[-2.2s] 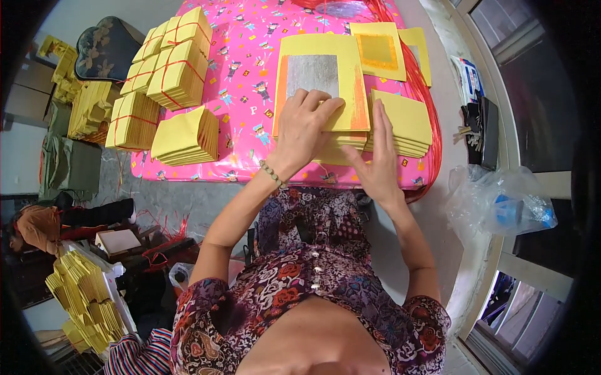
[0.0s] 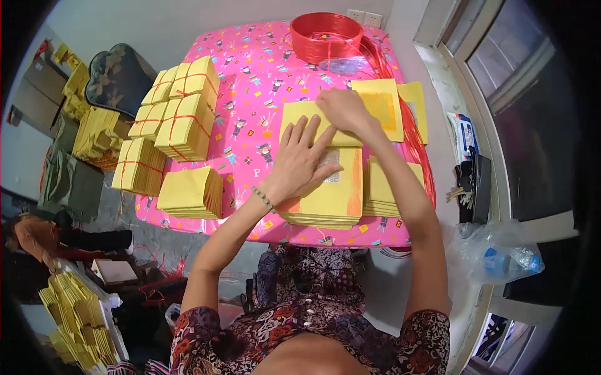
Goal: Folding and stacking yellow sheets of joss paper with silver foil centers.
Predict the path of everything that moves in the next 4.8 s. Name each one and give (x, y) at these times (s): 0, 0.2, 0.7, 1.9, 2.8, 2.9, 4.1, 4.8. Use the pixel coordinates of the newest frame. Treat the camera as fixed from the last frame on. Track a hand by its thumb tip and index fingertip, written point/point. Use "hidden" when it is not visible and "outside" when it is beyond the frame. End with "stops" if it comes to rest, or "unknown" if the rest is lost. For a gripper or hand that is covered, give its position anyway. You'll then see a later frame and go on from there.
yellow joss paper with silver foil center: (321, 124) (318, 124) (315, 123) (315, 122) (319, 125) (319, 126) (321, 123) (330, 108)
left hand: (338, 166)/(331, 126) (335, 170)/(328, 127) (333, 171)/(322, 128) (315, 147)/(320, 130) (324, 169)/(328, 140) (325, 168)/(328, 139) (306, 147)/(314, 123) (305, 126)/(289, 100)
right hand: (322, 102)/(325, 100) (316, 108)/(319, 102) (311, 106)/(312, 100) (307, 106)/(307, 101) (322, 149)/(327, 121) (323, 154)/(329, 124) (337, 154)/(341, 127) (352, 147)/(356, 130)

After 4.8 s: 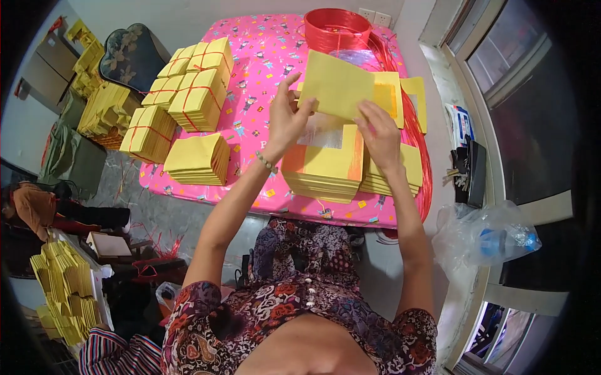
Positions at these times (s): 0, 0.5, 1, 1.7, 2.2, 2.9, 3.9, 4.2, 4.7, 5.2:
yellow joss paper with silver foil center: (336, 86) (401, 128) (410, 145) (392, 161) (392, 161) (390, 160) (398, 154) stops
left hand: (313, 99)/(300, 76) (365, 141)/(364, 119) (392, 198)/(379, 159) (381, 211)/(386, 181) (387, 204)/(396, 177) (382, 208)/(392, 175) (330, 177)/(330, 163) (329, 175)/(330, 163) (331, 173)/(328, 164) (332, 168)/(328, 162)
right hand: (355, 123)/(359, 107) (421, 148)/(425, 137) (426, 158)/(425, 155) (410, 166)/(416, 162) (409, 167)/(416, 162) (406, 170)/(412, 158) (362, 178)/(364, 170) (362, 173)/(364, 169) stops

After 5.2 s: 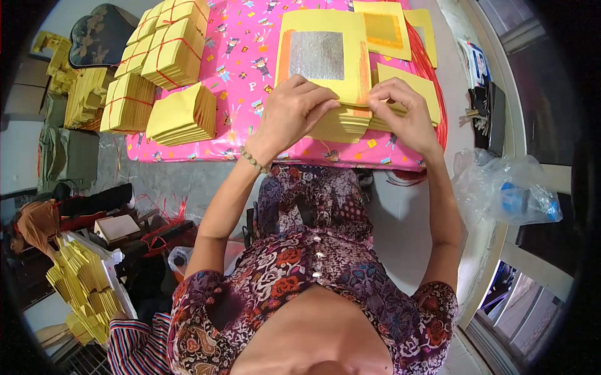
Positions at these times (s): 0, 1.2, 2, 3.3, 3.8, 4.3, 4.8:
yellow joss paper with silver foil center: (324, 57) (325, 33) (315, 40) (314, 38) (318, 38) (323, 35) (325, 34)
left hand: (336, 105)/(330, 99) (340, 67)/(339, 27) unknown
right hand: (371, 106)/(372, 101) (351, 7)/(363, 11) (313, 15)/(318, 18) (307, 15)/(313, 15) (315, 15)/(318, 13) (340, 79)/(350, 44) (342, 84)/(343, 48)

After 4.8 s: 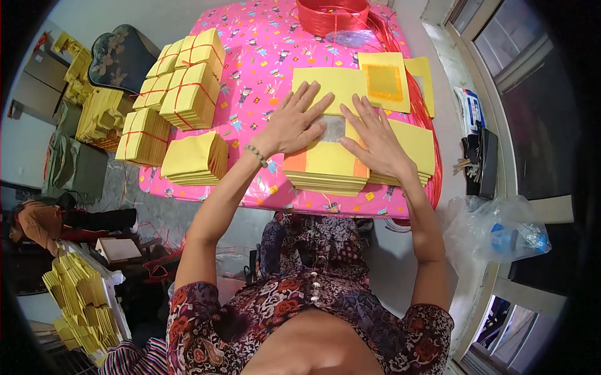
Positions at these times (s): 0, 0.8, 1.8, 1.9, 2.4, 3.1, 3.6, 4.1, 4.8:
yellow joss paper with silver foil center: (330, 91) (328, 81) (412, 130) (405, 135) (400, 146) (400, 146) (400, 147) (399, 146) (408, 144)
left hand: (322, 123)/(331, 95) (320, 103)/(326, 83) (399, 198)/(407, 164) (399, 199)/(404, 164) (390, 205)/(407, 179) (390, 194)/(399, 164) (388, 186)/(399, 164) (388, 188)/(401, 164) (344, 184)/(349, 170)
right hand: (342, 141)/(345, 106) (347, 102)/(348, 92) (433, 145)/(434, 136) (427, 148)/(429, 139) (419, 155)/(422, 146) (421, 158)/(426, 149) (419, 160)/(429, 149) (405, 156)/(411, 137) (372, 177)/(372, 156)

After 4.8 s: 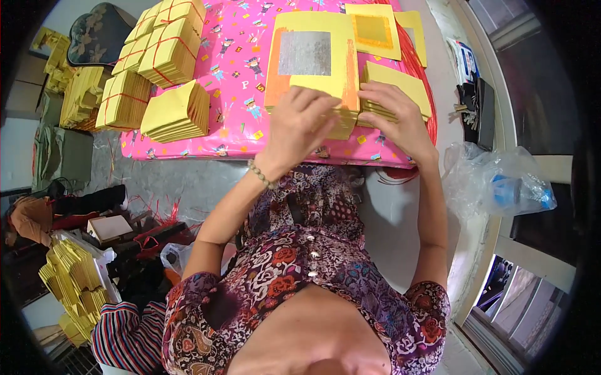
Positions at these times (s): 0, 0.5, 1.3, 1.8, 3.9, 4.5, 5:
yellow joss paper with silver foil center: (313, 57) (313, 57) (314, 57) (314, 53) (312, 34) stops
left hand: (335, 122)/(339, 106) (325, 109)/(326, 95) (327, 108)/(327, 97) (320, 96)/(324, 82) (329, 76)/(325, 40) (325, 77)/(322, 41) (325, 74)/(321, 44)
right hand: (364, 115)/(363, 93) (358, 108)/(360, 102) (357, 100)/(358, 100) (356, 89)/(360, 89) (308, 18)/(311, 20) stops

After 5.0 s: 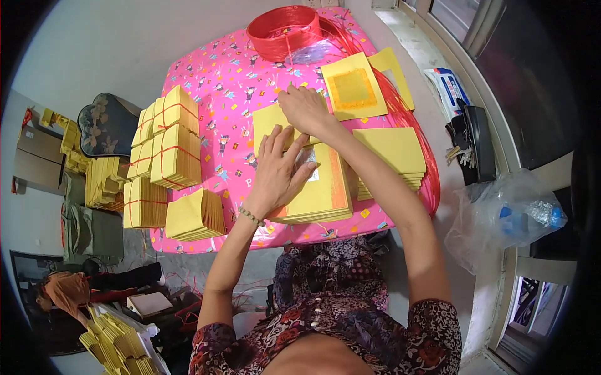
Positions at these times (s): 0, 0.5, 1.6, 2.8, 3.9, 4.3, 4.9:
yellow joss paper with silver foil center: (291, 122) (292, 124) (292, 122) (390, 130) (384, 148) stops
left hand: (314, 164)/(303, 133) (318, 167)/(307, 133) (290, 153)/(291, 129) (370, 153)/(383, 137) (369, 171)/(367, 161) (375, 169)/(369, 159) (372, 164)/(371, 135)
right hand: (285, 105)/(287, 102) (290, 105)/(290, 93) (318, 141)/(312, 117) (412, 138)/(421, 121) (405, 153)/(417, 135) (398, 189)/(396, 183) (391, 175)/(393, 172)

